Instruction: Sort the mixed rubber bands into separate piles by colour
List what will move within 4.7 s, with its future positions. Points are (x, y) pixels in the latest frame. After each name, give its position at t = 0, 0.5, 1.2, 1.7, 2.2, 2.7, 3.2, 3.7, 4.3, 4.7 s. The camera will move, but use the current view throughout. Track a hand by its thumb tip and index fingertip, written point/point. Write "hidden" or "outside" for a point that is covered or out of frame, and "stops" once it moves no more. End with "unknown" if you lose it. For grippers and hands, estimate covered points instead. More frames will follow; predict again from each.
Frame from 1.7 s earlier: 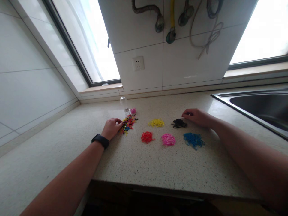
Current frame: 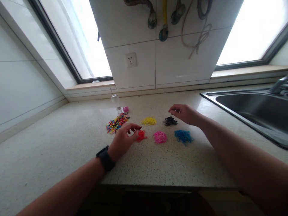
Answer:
black rubber band: (140, 128) (143, 131) (146, 134) (146, 134) (147, 134) (148, 135) (151, 130) (170, 118) hidden hidden
left hand: (138, 131)/(141, 129) (142, 134)/(143, 132) (144, 137)/(145, 135) (143, 135)/(143, 134) (144, 135)/(144, 134) (146, 138)/(146, 136) (145, 139)/(146, 138) stops
right hand: (171, 112)/(169, 113) (150, 133)/(148, 130) (149, 136)/(148, 136) (151, 136)/(151, 136) (150, 135)/(151, 135) (150, 133)/(151, 134) (153, 128)/(154, 130) (172, 116)/(174, 119) (174, 113)/(176, 118) (173, 113)/(171, 115)

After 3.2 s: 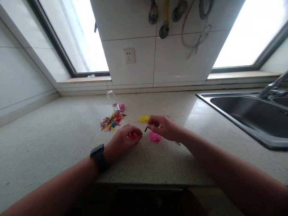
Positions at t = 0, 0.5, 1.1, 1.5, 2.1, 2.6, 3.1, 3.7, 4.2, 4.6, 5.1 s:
black rubber band: (146, 128) (166, 117) hidden hidden hidden hidden hidden hidden hidden hidden hidden
yellow rubber band: hidden hidden hidden hidden hidden hidden hidden hidden (120, 117) (135, 122) hidden
left hand: (140, 137)/(141, 136) (139, 136)/(141, 135) (138, 137)/(140, 137) (138, 137)/(140, 136) (138, 137)/(140, 137) (136, 135)/(138, 135) (116, 120)/(117, 119) (117, 123)/(119, 122) (120, 118)/(120, 118) (131, 125)/(131, 123) (133, 126)/(137, 118)
right hand: (149, 126)/(150, 128) (168, 115)/(169, 118) (170, 112)/(172, 117) (169, 112)/(167, 114) (165, 116)/(164, 116) stops

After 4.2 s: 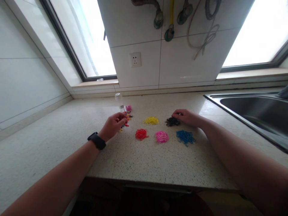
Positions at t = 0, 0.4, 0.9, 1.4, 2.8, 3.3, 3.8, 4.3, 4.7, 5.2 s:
yellow rubber band: (127, 118) (142, 123) hidden hidden hidden hidden hidden hidden hidden hidden
red rubber band: hidden hidden hidden hidden hidden hidden hidden (126, 124) (141, 116) (156, 115)
left hand: (127, 119)/(127, 120) (138, 126)/(138, 124) (140, 127)/(144, 119) (143, 128)/(145, 119) (162, 175)/(153, 172) (162, 176)/(155, 171) (163, 176)/(155, 172) (163, 176)/(155, 171) (162, 175)/(154, 171) (161, 174)/(154, 172)
right hand: (172, 116)/(172, 118) (172, 116)/(172, 117) (173, 115)/(172, 117) (171, 115)/(171, 117) (162, 111)/(161, 112) (132, 130)/(127, 129) (132, 130)/(127, 130) (133, 129)/(126, 127) (144, 118)/(143, 118) (158, 116)/(157, 115)

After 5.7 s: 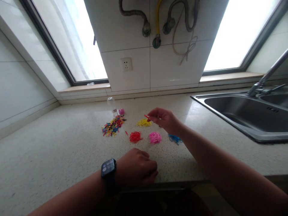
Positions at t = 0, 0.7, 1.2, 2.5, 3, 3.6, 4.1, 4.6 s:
red rubber band: (147, 116) (148, 119) (147, 120) (139, 131) (137, 133) hidden hidden hidden
left hand: (156, 173)/(148, 174) (155, 172)/(149, 173) (155, 172)/(149, 173) (155, 172)/(149, 172) (155, 173)/(149, 172) (155, 172)/(149, 173) (144, 150)/(140, 155) (123, 132)/(126, 130)
right hand: (149, 118)/(147, 116) (149, 120)/(149, 116) (149, 121)/(149, 116) (142, 131)/(140, 131) (142, 136)/(138, 136) (139, 144)/(131, 142) (147, 131)/(139, 130) (153, 122)/(146, 120)

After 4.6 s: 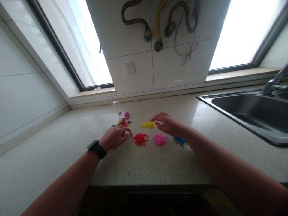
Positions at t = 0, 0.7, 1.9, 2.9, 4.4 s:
red rubber band: (131, 135) (136, 129) (138, 133) hidden hidden
left hand: (128, 134)/(131, 132) (134, 131)/(134, 132) (136, 134)/(137, 135) (137, 137)/(139, 139) (144, 149)/(150, 140)

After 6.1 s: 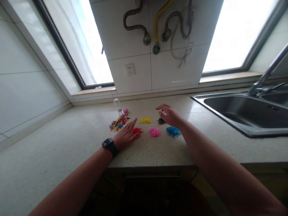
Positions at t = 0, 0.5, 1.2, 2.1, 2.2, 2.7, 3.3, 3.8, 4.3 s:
left hand: (139, 135)/(138, 120) (133, 131)/(125, 120) (134, 150)/(115, 133) (134, 147)/(118, 133) (132, 144)/(118, 132) (116, 125)/(114, 120) (119, 122)/(118, 122) (122, 122)/(121, 121) (122, 121)/(122, 121)
right hand: (160, 113)/(156, 110) (187, 123)/(188, 118) (190, 146)/(193, 130) (185, 139)/(187, 124) (186, 136)/(187, 123) (184, 123)/(184, 115) unknown

